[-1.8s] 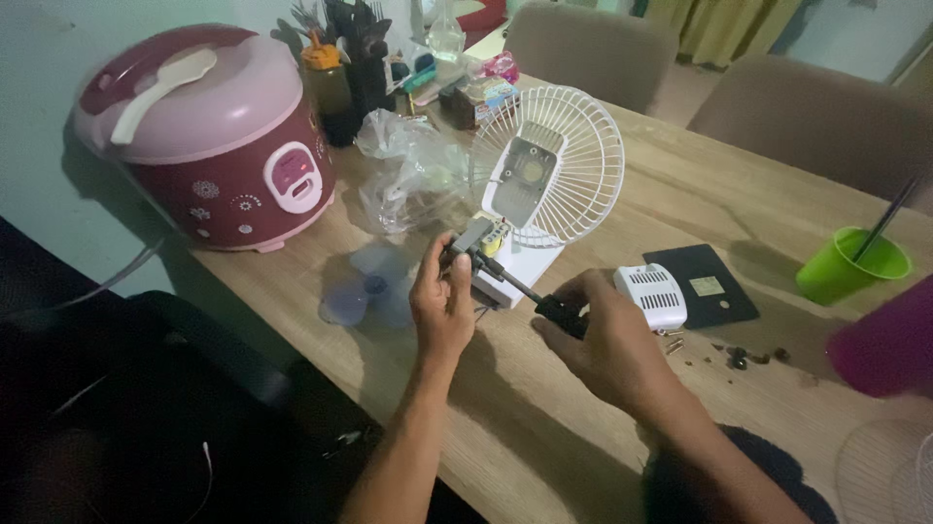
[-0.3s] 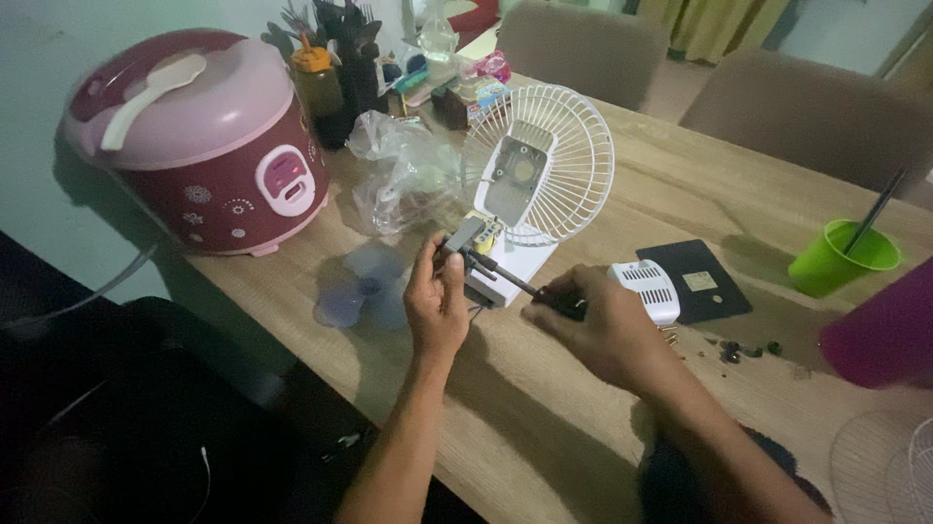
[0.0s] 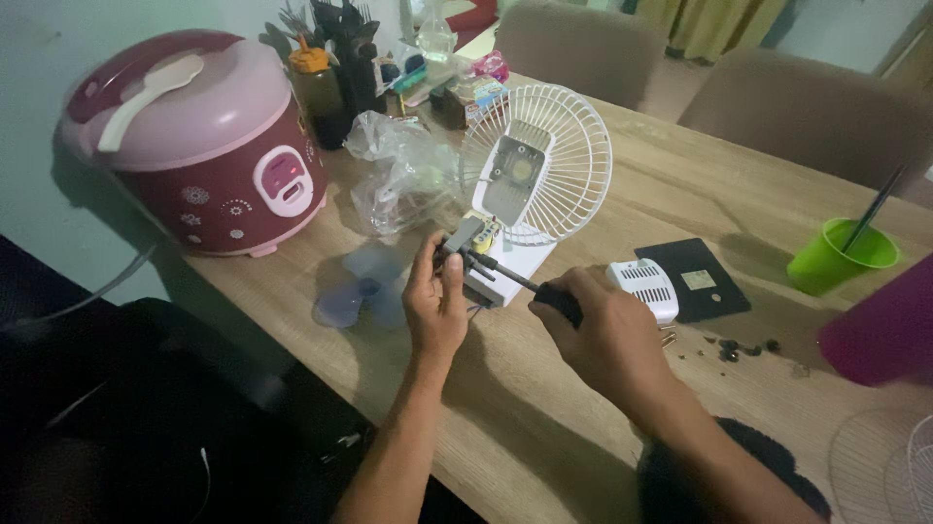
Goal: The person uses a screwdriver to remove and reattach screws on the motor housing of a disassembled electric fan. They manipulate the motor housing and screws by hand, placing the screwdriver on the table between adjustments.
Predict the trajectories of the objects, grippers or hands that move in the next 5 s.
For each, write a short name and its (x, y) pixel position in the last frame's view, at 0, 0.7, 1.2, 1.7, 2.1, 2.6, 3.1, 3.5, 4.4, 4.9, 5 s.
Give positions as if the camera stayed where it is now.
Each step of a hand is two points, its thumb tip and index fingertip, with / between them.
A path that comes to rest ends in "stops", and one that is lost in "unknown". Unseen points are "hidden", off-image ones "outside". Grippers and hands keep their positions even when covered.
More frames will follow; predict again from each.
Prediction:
black-handled screwdriver: (536, 291) (535, 292) (529, 294) (523, 303) (523, 305) (529, 303) (517, 299) (521, 305) (528, 298) (572, 318) (569, 339)
left hand: (454, 261)/(445, 234) (453, 260)/(447, 233) (455, 263)/(443, 238) (449, 257)/(443, 237) (449, 255)/(444, 234) (448, 254)/(446, 231) (450, 254)/(444, 232) (449, 253)/(446, 232) (452, 251)/(451, 229) (441, 248)/(432, 233) (440, 245)/(435, 227)
right hand: (536, 312)/(556, 301) (532, 314)/(548, 305) (530, 323)/(523, 283) (518, 325)/(513, 287) (515, 327)/(514, 292) (517, 318)/(516, 296) (515, 326)/(507, 280) (513, 322)/(510, 290) (519, 312)/(510, 293) (563, 330)/(563, 323) (565, 350)/(567, 343)

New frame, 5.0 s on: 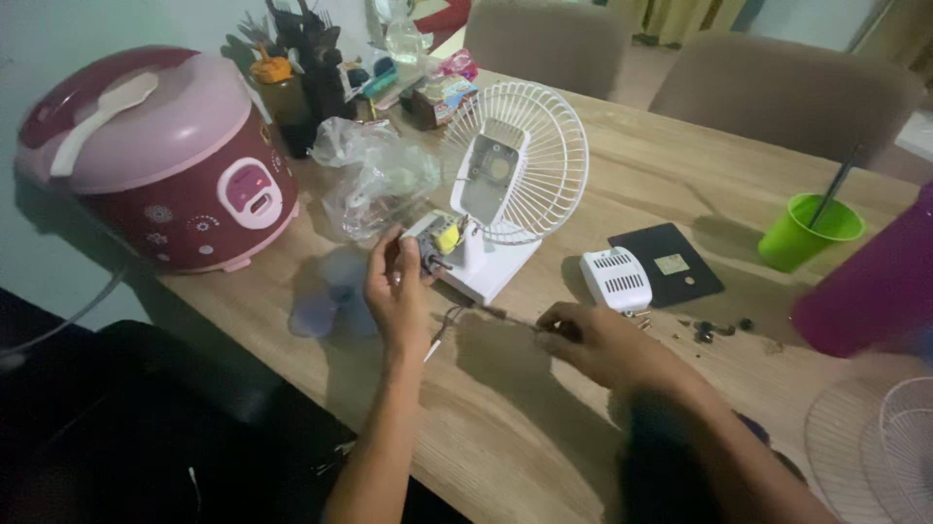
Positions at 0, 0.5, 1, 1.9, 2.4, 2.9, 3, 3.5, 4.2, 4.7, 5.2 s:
black-handled screwdriver: (534, 326) (530, 357) (525, 359) (532, 361) stops
metal fan motor with yellow coil: (433, 239) (443, 244) (442, 246) (463, 239) (479, 232) (491, 229) (491, 229) (478, 222) (460, 200) (477, 185) (481, 176)
left hand: (406, 242)/(402, 226) (411, 244)/(412, 230) (418, 240)/(426, 234) (437, 222)/(441, 227) (458, 262)/(434, 225) (500, 256)/(463, 204) (503, 254)/(465, 204) (510, 235)/(476, 205) (484, 212)/(470, 209) (508, 197)/(471, 191) (510, 191)/(468, 178)
right hand: (535, 337)/(539, 330) (536, 373)/(536, 355) (525, 366)/(523, 344) (464, 269)/(489, 234) (484, 260)/(504, 228) (498, 254)/(517, 222) (500, 255)/(519, 219) (539, 247)/(578, 225) (541, 233)/(558, 214) (538, 230)/(554, 202) (535, 230)/(556, 200)

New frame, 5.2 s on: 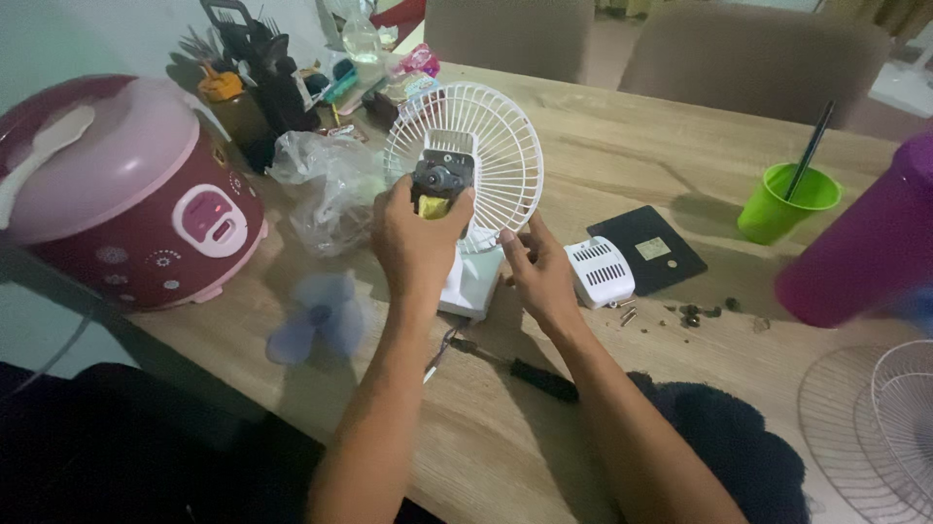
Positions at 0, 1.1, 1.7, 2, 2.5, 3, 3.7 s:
left hand: (471, 195)/(428, 185) (470, 197)/(417, 185) (468, 216)/(414, 184) (462, 225)/(411, 191) (464, 220)/(417, 203) (467, 224)/(414, 200) (454, 222)/(413, 202)
right hand: (502, 232)/(523, 198) (502, 236)/(511, 208) stops

